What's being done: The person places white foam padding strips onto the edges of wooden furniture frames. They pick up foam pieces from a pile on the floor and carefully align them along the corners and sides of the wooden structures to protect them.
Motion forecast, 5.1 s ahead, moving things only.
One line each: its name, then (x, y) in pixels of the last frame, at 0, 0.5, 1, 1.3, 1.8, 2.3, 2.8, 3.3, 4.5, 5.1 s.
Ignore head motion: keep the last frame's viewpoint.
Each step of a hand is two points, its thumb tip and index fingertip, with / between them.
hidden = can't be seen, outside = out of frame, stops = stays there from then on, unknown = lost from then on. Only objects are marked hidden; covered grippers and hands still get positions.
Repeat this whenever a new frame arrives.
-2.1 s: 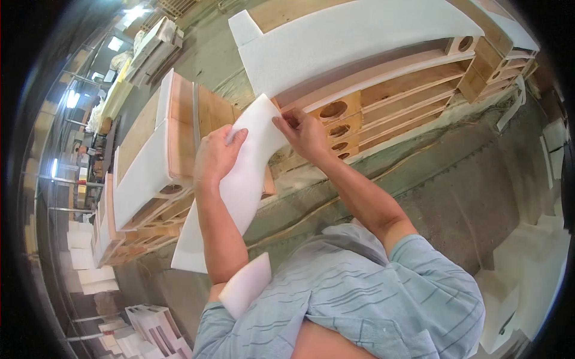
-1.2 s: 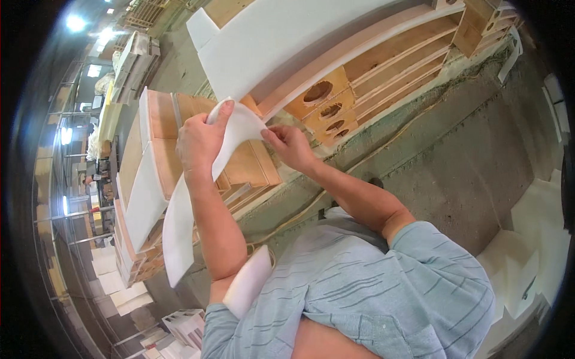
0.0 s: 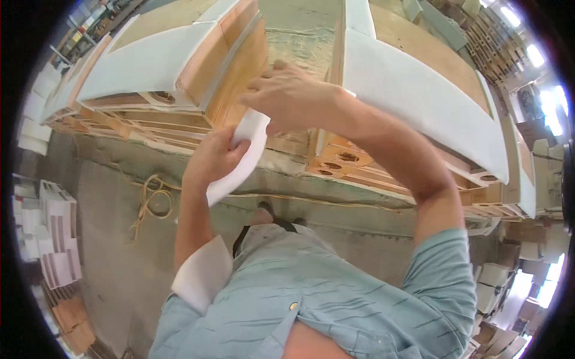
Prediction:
white foam strip: (247, 153) (300, 51) (308, 34) (324, 37) (343, 51) (345, 57) (343, 56) (328, 39) (341, 52) (341, 52)
white foam strip: (203, 274) (204, 231) (244, 207) (270, 208) (291, 198) (298, 187) (304, 180) (265, 189) (273, 260) (403, 256)
left hand: (247, 144)/(244, 137) (287, 106)/(277, 87) (344, 72)/(338, 73) (335, 65)/(330, 77) (333, 47)/(338, 55) (335, 41)/(342, 48) (333, 35)/(343, 42) (326, 85)/(326, 83) (318, 97)/(324, 88) (398, 273)/(405, 241)
right hand: (269, 122)/(254, 103) (332, 51)/(332, 45) (338, 48)/(338, 38) (309, 25)/(313, 19) (345, 16)/(343, 8) outside (335, 7)/(335, 4) (306, 56)/(325, 53) (279, 266)/(269, 240) (423, 252)/(421, 245)

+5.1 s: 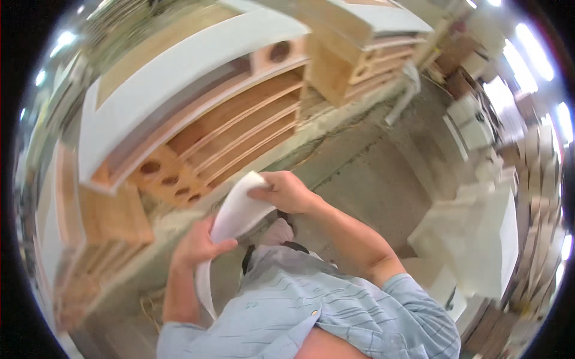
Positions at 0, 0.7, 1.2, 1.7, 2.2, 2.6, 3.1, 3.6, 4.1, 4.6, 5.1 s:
white foam strip: (229, 220) (338, 104) (334, 73) (328, 72) (318, 71) (329, 71) (318, 91) (325, 37) (323, 23) (318, 26) (326, 18)
left hand: (232, 240)/(221, 205) (347, 86)/(342, 82) (354, 51)/(347, 50) (352, 47)/(344, 46) (346, 45)/(338, 46) (351, 45)/(342, 45) (344, 86)/(333, 85) (355, 55)/(345, 45) (362, 27)/(346, 32) (343, 26)/(336, 35) (342, 18)/(327, 25)
right hand: (255, 194)/(255, 187) (376, 79)/(375, 80) (367, 47)/(364, 50) (359, 46)/(358, 56) (354, 59)/(352, 68) (363, 50)/(361, 61) (383, 41)/(381, 35) (336, 30)/(328, 29) (336, 19)/(331, 17) (322, 16)/(316, 15) (324, 8)/(316, 4)

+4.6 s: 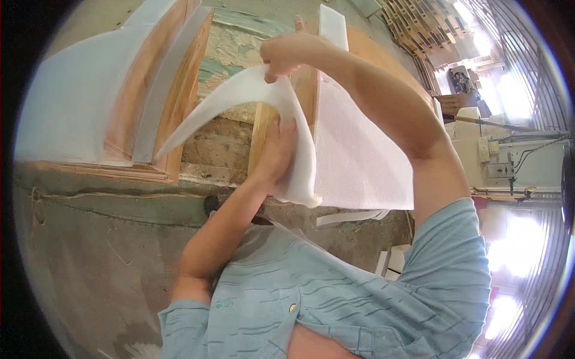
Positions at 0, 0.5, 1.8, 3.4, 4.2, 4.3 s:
white foam strip: (265, 88) (297, 83) (302, 95) (274, 84) hidden hidden
left hand: (291, 123)/(285, 122) (308, 105)/(289, 95) (297, 34)/(306, 44) (264, 165)/(259, 146) (291, 171)/(291, 156) (287, 179)/(287, 165)
right hand: (279, 78)/(281, 67) (311, 65)/(310, 49) (315, 9)/(327, 2) (379, 236)/(391, 209) (301, 329)/(296, 322) (302, 333)/(297, 326)

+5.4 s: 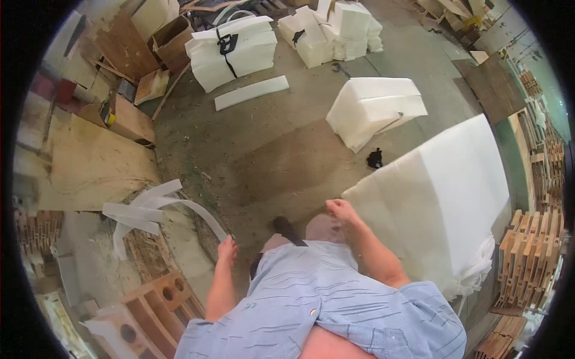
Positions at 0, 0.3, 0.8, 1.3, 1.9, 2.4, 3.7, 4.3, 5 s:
black tie strap: (227, 45) (227, 45) (227, 45) (227, 45) (223, 49) (212, 32) (249, 81) stops
stack of white foam strips: (235, 59) (235, 59) (235, 59) (235, 59) (235, 59) (235, 59) (231, 56) (236, 36) (224, 16)
left hand: (228, 235)/(234, 240) (215, 176)/(219, 182) (199, 161)/(204, 169) (180, 71)/(181, 77) (215, 48)/(214, 52) (216, 49)/(213, 59) (208, 54)/(208, 52) (236, 26)/(236, 29) (209, 13)/(211, 16)
right hand: (326, 204)/(326, 207) (312, 148)/(312, 156) (260, 57)/(262, 62) (230, 47)/(230, 52) (219, 48)/(222, 52) (210, 19)/(216, 21) (242, 47)/(249, 57) (231, 31)/(241, 35) (210, 15)/(222, 15)

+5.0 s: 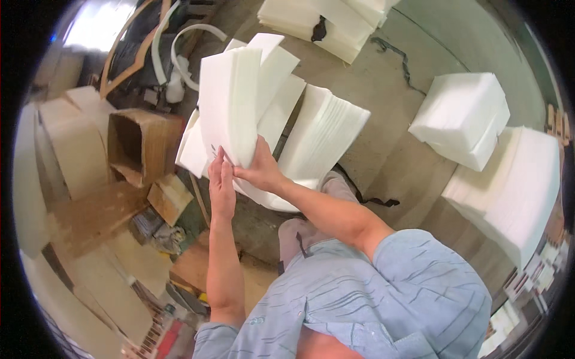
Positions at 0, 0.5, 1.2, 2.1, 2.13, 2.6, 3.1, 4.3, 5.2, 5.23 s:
stack of white foam strips: (232, 117) (201, 276) outside outside outside outside (418, 354) (441, 351) hidden hidden
left hand: (221, 164)/(220, 151) (202, 305)/(182, 287) outside outside outside outside (434, 355)/(436, 351) (402, 357)/(399, 354) outside outside
right hand: (232, 172)/(245, 135) (240, 299)/(213, 272) (328, 358)/(297, 355) outside outside outside outside outside outside outside

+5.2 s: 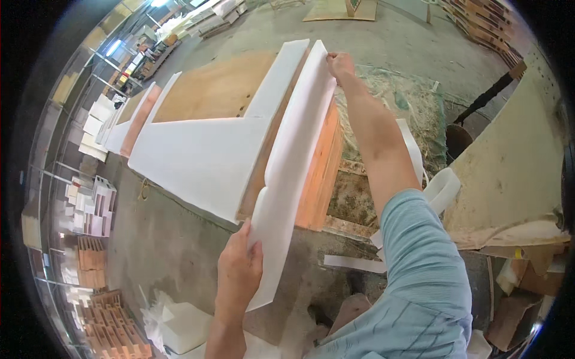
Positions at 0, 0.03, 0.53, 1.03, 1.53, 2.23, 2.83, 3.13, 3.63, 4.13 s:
stack of white foam strips: hidden hidden hidden hidden (230, 357) (236, 356) (222, 358) (228, 350) (193, 345) (171, 322)
white foam strip: (289, 171) (289, 167) (283, 161) (283, 168) (280, 177) (305, 170) (279, 190) (267, 184) (264, 197) (253, 209)
left hand: (257, 244)/(249, 223) (256, 241)/(248, 220) (250, 233)/(242, 213) (255, 236)/(246, 214) (249, 253)/(245, 233) (310, 273)/(310, 264) (247, 255)/(244, 250) (246, 253)/(245, 246) (221, 274)/(221, 264) (196, 229)/(199, 223)
right hand: (327, 57)/(325, 56) (326, 56)/(324, 55) (315, 56)/(314, 55) (314, 48)/(309, 59) (308, 55)/(300, 66) (293, 76)/(298, 83) (288, 104)/(281, 106) (271, 153)/(273, 145) (283, 169)/(287, 167) (262, 216)/(286, 194)

